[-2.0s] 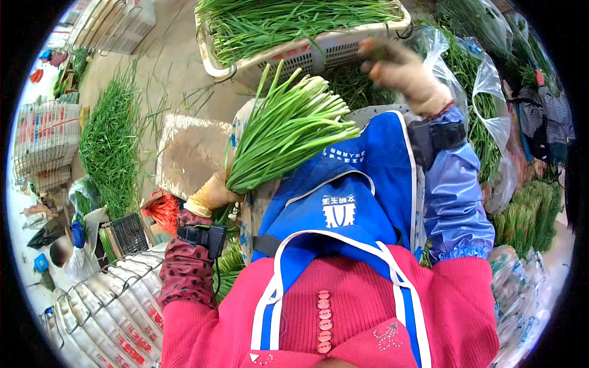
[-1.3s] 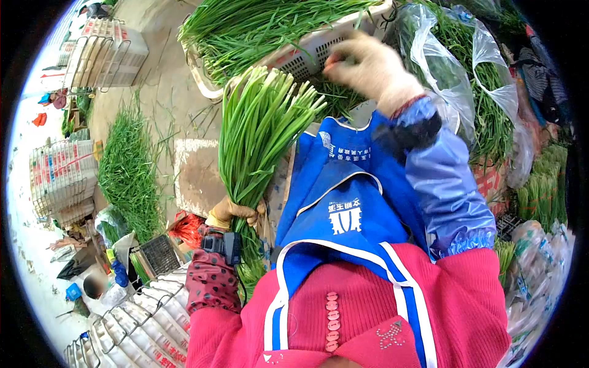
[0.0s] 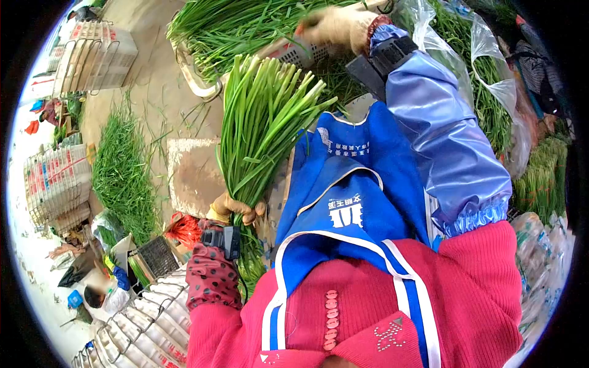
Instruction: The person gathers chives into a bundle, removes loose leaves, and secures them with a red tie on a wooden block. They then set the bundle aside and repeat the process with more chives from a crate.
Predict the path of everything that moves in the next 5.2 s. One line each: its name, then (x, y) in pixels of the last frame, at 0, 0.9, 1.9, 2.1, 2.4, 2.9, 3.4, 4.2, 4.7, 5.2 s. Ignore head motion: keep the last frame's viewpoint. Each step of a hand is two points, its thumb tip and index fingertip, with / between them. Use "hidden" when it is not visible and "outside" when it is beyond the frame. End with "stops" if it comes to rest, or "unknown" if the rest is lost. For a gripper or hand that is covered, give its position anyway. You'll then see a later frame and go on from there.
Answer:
bunch of green chives: (258, 136) (259, 140) (257, 140) (250, 141) (237, 110) (311, 144) (329, 164) (345, 176) (312, 175) (319, 180)
left hand: (247, 214)/(261, 199) (248, 213)/(262, 197) (240, 223)/(244, 221) (237, 214)/(246, 204) (222, 197)/(242, 165) (237, 189)/(257, 134) (274, 237)/(278, 188) (316, 188)/(331, 181) (300, 183)/(311, 169) (305, 183)/(315, 169)
right hand: (309, 42)/(303, 37) (279, 70)/(283, 64) (328, 101)/(328, 88) (345, 50)/(347, 44) (336, 113)/(334, 112) (299, 70)/(294, 76) (332, 86)/(294, 97) (342, 74)/(314, 67) (358, 140)/(357, 124) outside

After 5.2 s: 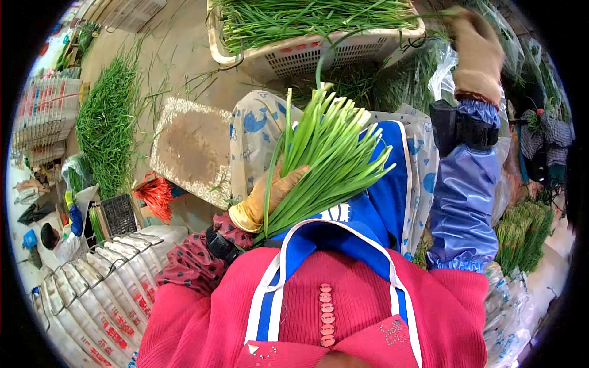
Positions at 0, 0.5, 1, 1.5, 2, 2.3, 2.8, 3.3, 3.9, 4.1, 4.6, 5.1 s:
bunch of green chives: (318, 170) (325, 177) (321, 165) (322, 164) (321, 160) (315, 168) (315, 164) (314, 161) (310, 161) (309, 158) (326, 158) (323, 163)
left hand: (306, 168)/(315, 160) (305, 175)/(310, 173) (295, 174)/(308, 169) (294, 178)/(312, 168) (304, 201)/(306, 173) (298, 206)/(313, 171) (298, 204)/(300, 171) (295, 209)/(298, 164) (290, 208)/(295, 166) (290, 206)/(294, 168) (302, 192)/(303, 149) (316, 184)/(321, 151)
right hand: (444, 25)/(448, 18) (292, 109)/(285, 96) (389, 142)/(388, 103) (388, 128)/(378, 104) (383, 90)/(382, 75) (346, 137)/(340, 125) (426, 67)/(429, 55) (391, 161)/(374, 128) (480, 61)/(481, 51) (486, 68)/(492, 60) (394, 152)/(362, 104) (340, 124)/(331, 81)

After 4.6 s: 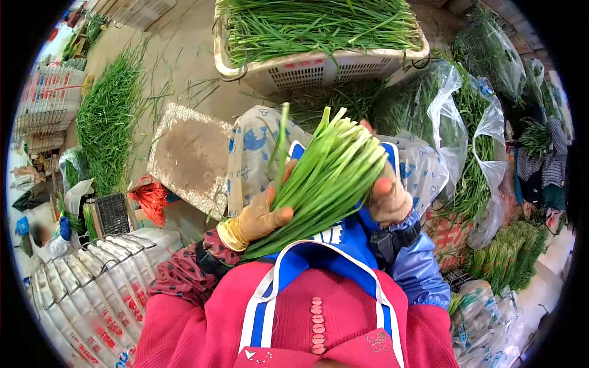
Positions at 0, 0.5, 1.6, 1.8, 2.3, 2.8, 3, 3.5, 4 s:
bunch of green chives: (322, 184) (320, 187) (332, 203) (338, 209) (338, 196) (334, 212) (326, 210) (393, 112) (363, 225)
left hand: (297, 217)/(300, 172) (311, 208)/(318, 175) (342, 220)/(340, 182) (340, 219)/(338, 188) (341, 222)/(343, 172) (335, 244)/(342, 186) (341, 243)/(343, 208) (304, 204)/(294, 159) (250, 190)/(296, 66)
right hand: (389, 186)/(362, 131) (339, 152)/(333, 105) (378, 153)/(376, 142) (343, 187)/(356, 170) (423, 157)/(429, 133) (377, 236)/(369, 155) (341, 218)/(348, 140) (511, 61)/(517, 51) (294, 204)/(258, 89)

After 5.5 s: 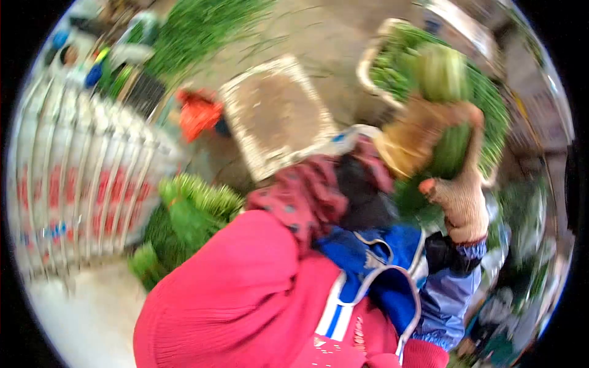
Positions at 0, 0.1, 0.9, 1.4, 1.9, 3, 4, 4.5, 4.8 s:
bunch of green chives: (444, 138) (441, 134) (370, 145) (370, 149) (367, 147) (323, 92) (303, 108) stops
bunch of green chives: hidden hidden hidden hidden hidden hidden hidden (443, 54) (422, 35)
thin red tie: hidden hidden hidden hidden (216, 139) (279, 80) stops
left hand: (447, 122)/(454, 102) (446, 134)/(448, 108) (195, 173)/(197, 174) (216, 132)/(217, 134) (218, 154)/(217, 157) (251, 90)/(249, 84) (267, 152)/(253, 131) (274, 146)/(254, 138) (267, 150)/(250, 131)
right hand: (428, 177)/(475, 117) (408, 180)/(461, 117) (357, 163)/(357, 121) (351, 164)/(355, 122) (351, 164)/(353, 121) (336, 98)/(326, 69) (354, 44)/(364, 21) (402, 39)/(404, 25) (414, 35)/(421, 24)

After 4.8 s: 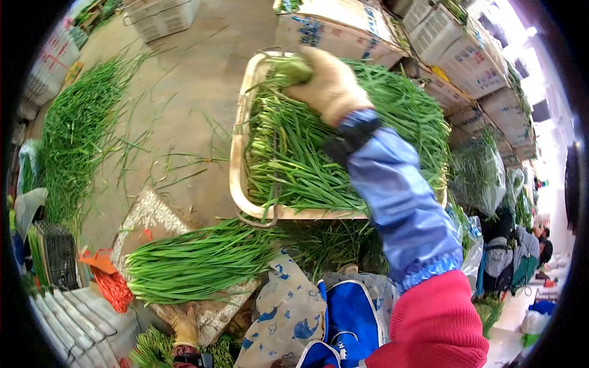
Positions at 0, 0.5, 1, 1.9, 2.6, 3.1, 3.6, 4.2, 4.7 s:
bunch of green chives: (308, 81) (362, 83) (335, 105) (430, 131) (523, 293) outside (426, 355) (520, 259) (461, 169)
left hand: (190, 307)/(162, 297) (277, 242)/(252, 200) (305, 87)/(308, 77) (341, 124)/(334, 110) (392, 315)/(435, 305) outside/(414, 357) outside/(436, 329) (493, 298)/(518, 241) (457, 178)/(458, 164)
right hand: (293, 89)/(300, 57) (352, 88)/(368, 60) (326, 127)/(334, 74) (427, 123)/(432, 90) (490, 320)/(509, 315) outside outside (520, 279)/(539, 213) (475, 172)/(475, 135)

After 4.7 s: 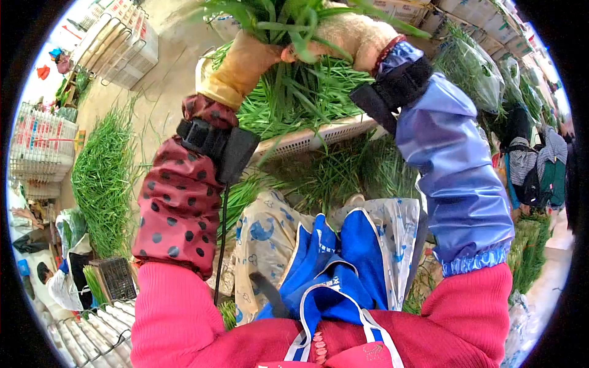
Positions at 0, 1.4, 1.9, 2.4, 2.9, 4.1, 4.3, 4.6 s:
bunch of green chives: (290, 46) (350, 233) (350, 230) (292, 264) (282, 271) (283, 271) (282, 269) (280, 263)
left hand: (289, 54)/(293, 45) (323, 237)/(364, 223) (329, 288)/(347, 248) (268, 324)/(277, 308) (275, 324)/(288, 307) (263, 324)/(268, 313) (267, 324)/(272, 312) (263, 320)/(268, 307)
right hand: (296, 40)/(288, 19) (324, 295)/(306, 292) (419, 240)/(352, 228) (397, 169)/(388, 169) (336, 263)/(336, 225) (386, 186)/(385, 185) (367, 229)/(364, 222) (349, 245)/(348, 232)

